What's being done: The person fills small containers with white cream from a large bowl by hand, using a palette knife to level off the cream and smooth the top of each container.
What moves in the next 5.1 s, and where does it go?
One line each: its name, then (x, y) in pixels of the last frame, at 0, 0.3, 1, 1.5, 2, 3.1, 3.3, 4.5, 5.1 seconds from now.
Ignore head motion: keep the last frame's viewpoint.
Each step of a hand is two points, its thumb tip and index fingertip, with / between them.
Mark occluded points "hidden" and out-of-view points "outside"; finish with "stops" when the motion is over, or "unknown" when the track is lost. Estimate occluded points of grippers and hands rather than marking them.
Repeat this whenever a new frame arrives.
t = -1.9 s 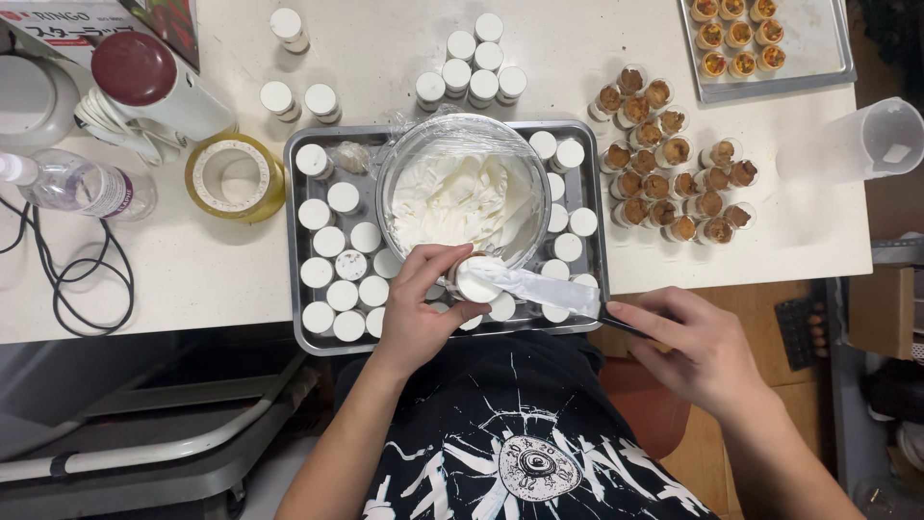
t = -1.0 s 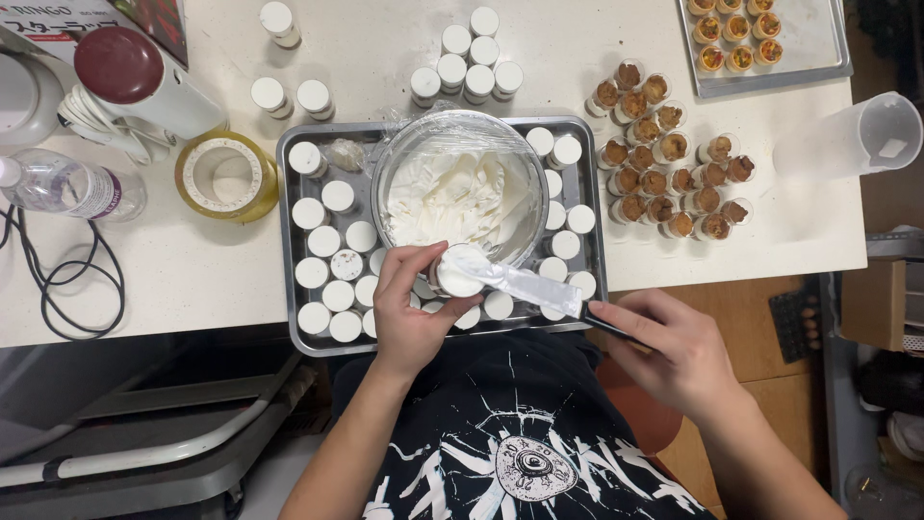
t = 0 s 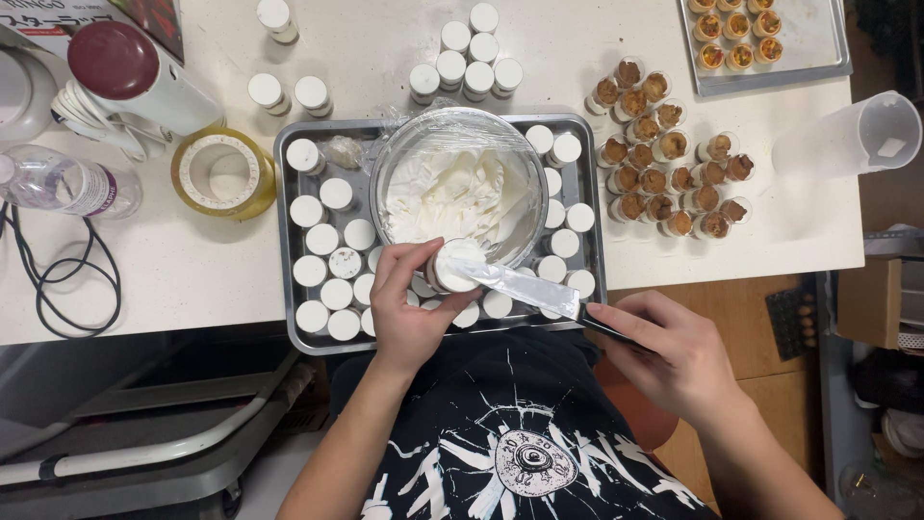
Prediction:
palette knife with black handle: (549, 296) (546, 285) (551, 277) (552, 338) (539, 297) (534, 270) (532, 282) (526, 318) (528, 302)
small clear dessert container: (456, 266) (449, 261) (454, 267) (413, 263) (460, 277) (435, 258) (449, 264) (467, 302) (441, 284)
left hand: (479, 290)/(441, 242) (475, 286)/(440, 237) (476, 297)/(443, 241) (444, 289)/(415, 231) (475, 308)/(452, 247) (454, 284)/(428, 239) (465, 287)/(439, 243) (463, 335)/(474, 276) (405, 268)/(446, 261)
right hand: (605, 340)/(592, 306) (588, 334)/(585, 300) (593, 332)/(575, 299) (605, 365)/(573, 345) (577, 347)/(567, 307) (554, 314)/(552, 285) (558, 332)/(556, 296) (572, 356)/(566, 327) (574, 348)/(566, 313)

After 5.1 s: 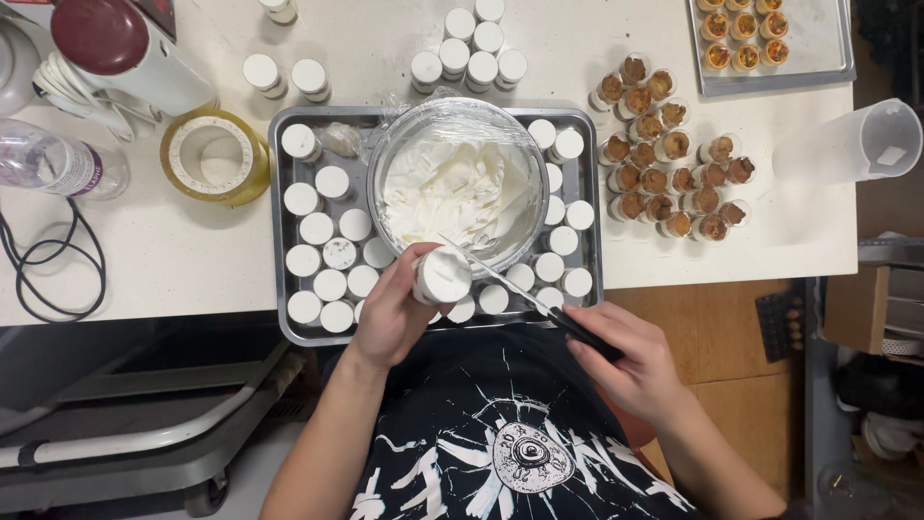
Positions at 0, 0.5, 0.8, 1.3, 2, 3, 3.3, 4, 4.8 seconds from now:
palette knife with black handle: (528, 298) (507, 333) (512, 305) (527, 298) (509, 296) (497, 298) (486, 326) (500, 302) (514, 292)
small clear dessert container: (442, 277) (437, 275) (441, 281) (435, 284) (449, 300) (424, 272) stops
left hand: (405, 260)/(447, 253) (403, 248)/(446, 250) (410, 243)/(455, 258) (411, 244)/(450, 270) (435, 258)/(463, 284) (379, 242)/(425, 252) (375, 242)/(421, 248) (385, 245)/(430, 258) (382, 244)/(430, 254)
right hand: (573, 345)/(567, 309) (560, 370)/(545, 334) (554, 351)/(548, 319) (573, 340)/(566, 309) (553, 342)/(542, 312) (531, 352)/(526, 313) (522, 371)/(513, 330) (539, 353)/(537, 316) (544, 348)/(538, 309)

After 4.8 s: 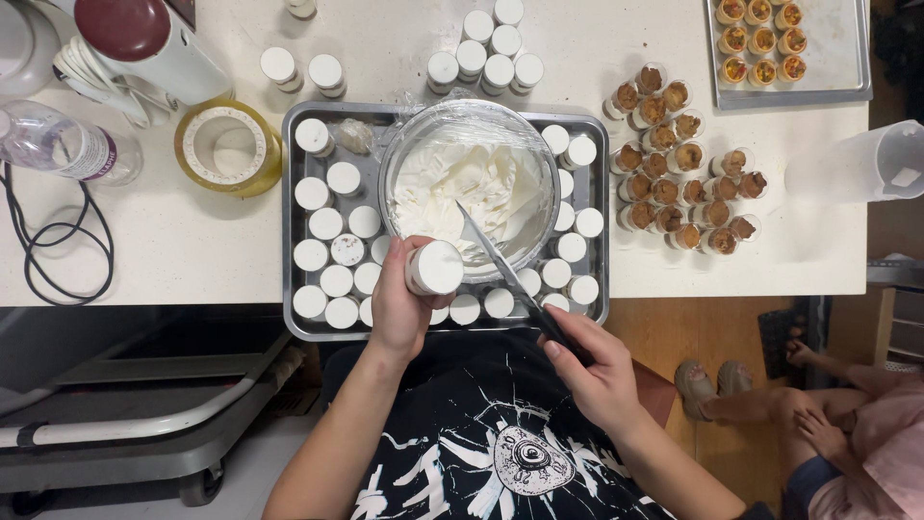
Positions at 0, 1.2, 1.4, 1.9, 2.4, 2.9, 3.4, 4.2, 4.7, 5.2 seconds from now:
palette knife with black handle: (523, 292) (520, 294) (535, 272) (512, 297) (529, 290) (570, 307) (529, 304) (540, 298) (555, 310) (651, 278)
small clear dessert container: (435, 269) (431, 263) (424, 263) (443, 274) (438, 268) (419, 261) (456, 294) (444, 279) (440, 254) (537, 304)
left hand: (393, 238)/(440, 250) (387, 240)/(429, 245) (380, 241)/(424, 243) (407, 238)/(448, 252) (401, 237)/(439, 252) (386, 236)/(433, 252) (438, 247)/(479, 278) (419, 245)/(458, 266) (404, 237)/(442, 246) (496, 264)/(536, 286)
right hand: (550, 349)/(546, 310) (557, 347)/(540, 313) (566, 323)/(554, 292) (549, 345)/(549, 314) (554, 340)/(558, 308) (600, 353)/(587, 324) (574, 353)/(566, 317) (582, 348)/(562, 317) (576, 354)/(572, 331) (563, 355)/(594, 318)

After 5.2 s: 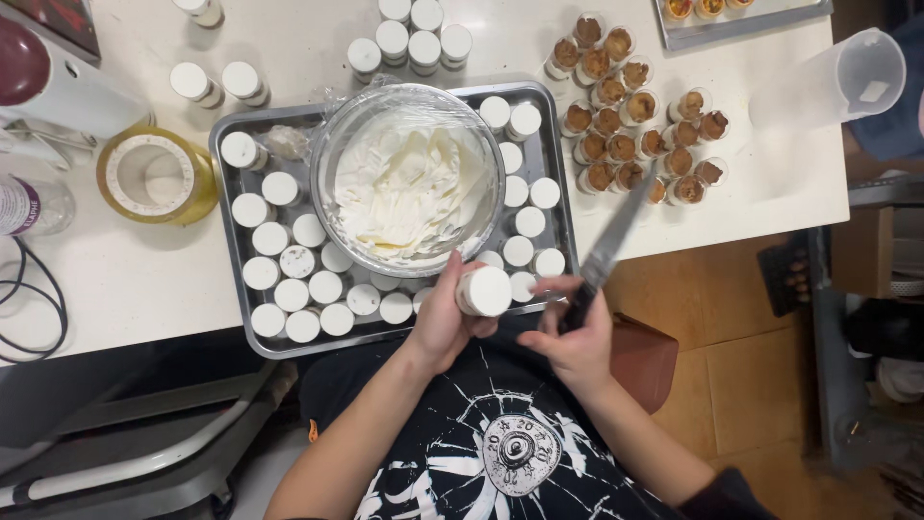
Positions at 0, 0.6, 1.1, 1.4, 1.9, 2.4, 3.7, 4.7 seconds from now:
palette knife with black handle: (606, 246) (648, 213) (578, 196) (699, 208) (730, 178) (677, 231) (514, 249) (496, 205)
small clear dessert container: (484, 292) (579, 256) (543, 233) (546, 242) stops
small clear dessert container: (686, 191) (686, 191) (686, 191) (686, 191) (678, 197) (602, 267) (377, 311) (363, 299)
left hand: (446, 255)/(492, 271) (485, 272)/(509, 277) (462, 275)/(490, 273) (466, 273)/(495, 273) (472, 273)/(497, 274) (542, 312)/(522, 261) (428, 312)/(400, 283) (411, 306)/(375, 272)
right hand: (526, 338)/(554, 295) (569, 275)/(611, 244) (538, 252)/(559, 221) (626, 234)/(650, 235) (655, 199)/(696, 200) (585, 287)/(624, 257) (536, 246)/(529, 249) (517, 215)/(515, 213)

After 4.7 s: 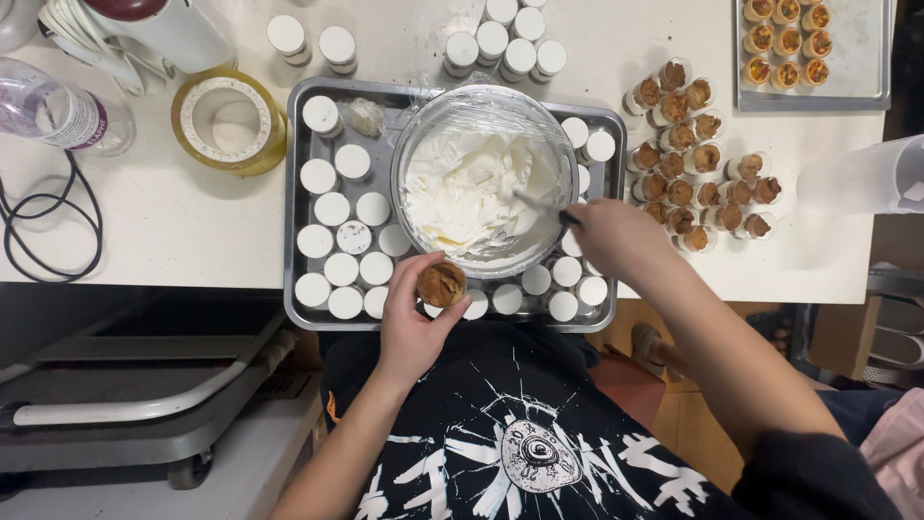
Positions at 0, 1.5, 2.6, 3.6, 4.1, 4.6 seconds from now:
palette knife with black handle: (556, 212) (572, 310) (594, 309) (589, 304) (597, 300) (506, 229)
small clear dessert container: (440, 283) (484, 258) (496, 270) (491, 269) (442, 246) (405, 246)
left hand: (465, 297)/(438, 256) (503, 283)/(487, 226) (501, 295)/(497, 236) (497, 294)/(491, 237) (463, 280)/(447, 226) (411, 272)/(406, 228)
right hand: (576, 227)/(572, 225) (599, 364)/(607, 339) (633, 355)/(635, 330) (632, 351)/(632, 327) (640, 352)/(640, 319) (536, 253)/(527, 232)

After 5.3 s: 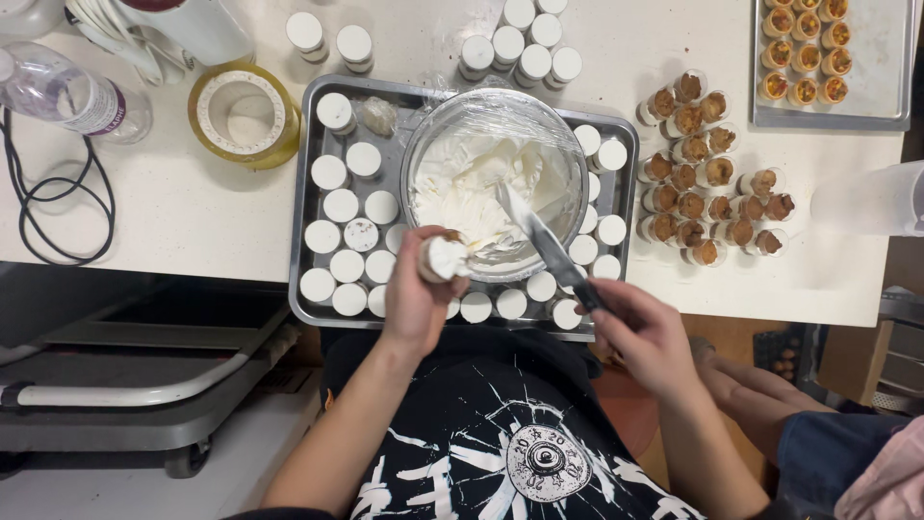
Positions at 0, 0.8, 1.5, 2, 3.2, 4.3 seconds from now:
palette knife with black handle: (560, 260) (580, 319) (576, 308) (576, 322) (583, 316) (587, 325)
small clear dessert container: (442, 257) (457, 257) (471, 279) stops
left hand: (403, 235)/(440, 231) (411, 226)/(472, 252) (432, 235)/(496, 258) (433, 240)/(487, 269) (420, 242)/(474, 256) (429, 238)/(484, 259)
right hand: (596, 317)/(584, 287) (604, 364)/(607, 335) (620, 348)/(606, 319) (622, 365)/(608, 330) (624, 361)/(618, 330) (630, 363)/(620, 335)

